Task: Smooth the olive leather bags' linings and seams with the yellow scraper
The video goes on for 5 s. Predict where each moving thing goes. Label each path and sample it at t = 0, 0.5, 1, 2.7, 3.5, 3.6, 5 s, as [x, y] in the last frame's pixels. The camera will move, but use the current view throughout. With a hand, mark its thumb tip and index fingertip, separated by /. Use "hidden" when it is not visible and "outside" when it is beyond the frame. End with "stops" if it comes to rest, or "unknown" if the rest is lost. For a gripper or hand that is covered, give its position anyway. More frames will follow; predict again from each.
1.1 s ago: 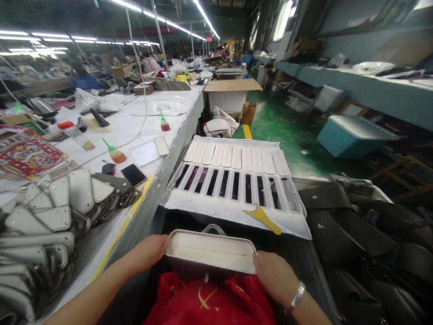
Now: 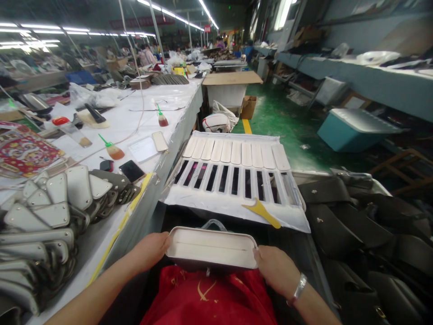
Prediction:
olive leather bag with cream base panel: [212, 251] [212, 252] [211, 249] [208, 248] [197, 250] [197, 250] [205, 245]
left hand: [171, 238]/[167, 249] [170, 232]/[167, 251] [171, 235]/[166, 247] [211, 263]/[216, 246] [228, 275]/[238, 254] [228, 275]/[238, 253] [180, 231]/[171, 234]
right hand: [255, 249]/[259, 264] [255, 247]/[258, 264] [255, 245]/[259, 263] [249, 251]/[260, 274] [250, 248]/[259, 257] [248, 248]/[258, 256] [247, 242]/[259, 251]

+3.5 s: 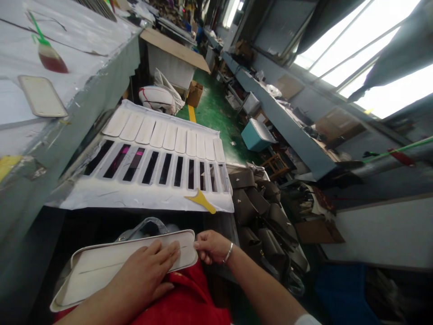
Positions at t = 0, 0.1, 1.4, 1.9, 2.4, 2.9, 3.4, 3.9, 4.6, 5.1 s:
olive leather bag with cream base panel: [125, 270] [126, 269] [139, 258] [142, 268] [145, 268] [141, 264] [137, 266] [133, 264] [126, 266] [137, 264]
left hand: [169, 283]/[182, 254] [169, 283]/[181, 253] [94, 252]/[73, 261] [171, 242]/[184, 242] [160, 252]/[180, 241] [160, 251]/[178, 239] [127, 256]/[153, 245] [126, 247]/[140, 248] [61, 270]/[98, 253] [76, 273]/[104, 258]
right hand: [194, 245]/[201, 249] [192, 245]/[200, 248] [192, 239]/[201, 243] [191, 236]/[185, 236] [191, 248]/[185, 241] [183, 237]/[179, 237] [170, 238]/[163, 237] [152, 239]/[143, 241] [91, 251]/[91, 257] [163, 239]/[158, 241]

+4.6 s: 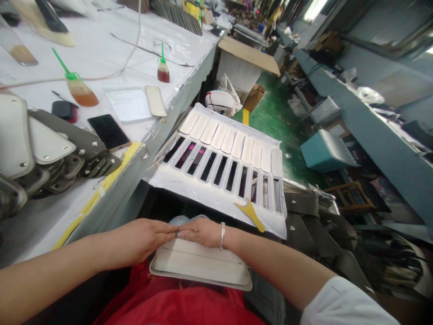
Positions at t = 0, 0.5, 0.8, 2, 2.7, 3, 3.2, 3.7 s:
olive leather bag with cream base panel: [200, 260] [206, 261] [209, 269] [205, 265] [204, 257] [203, 257] [203, 256] [197, 255]
left hand: [160, 242]/[181, 238] [168, 248]/[183, 244] [214, 297]/[222, 280] [228, 281]/[223, 280] [206, 272]/[200, 270] [206, 268]/[200, 273] [203, 266]/[199, 271] [177, 260]/[175, 256]
right hand: [178, 235]/[174, 238] [229, 248]/[220, 246] [258, 295]/[255, 273] [245, 281]/[236, 304] [233, 271]/[219, 286] [224, 268]/[212, 283] [216, 266]/[205, 284] unknown

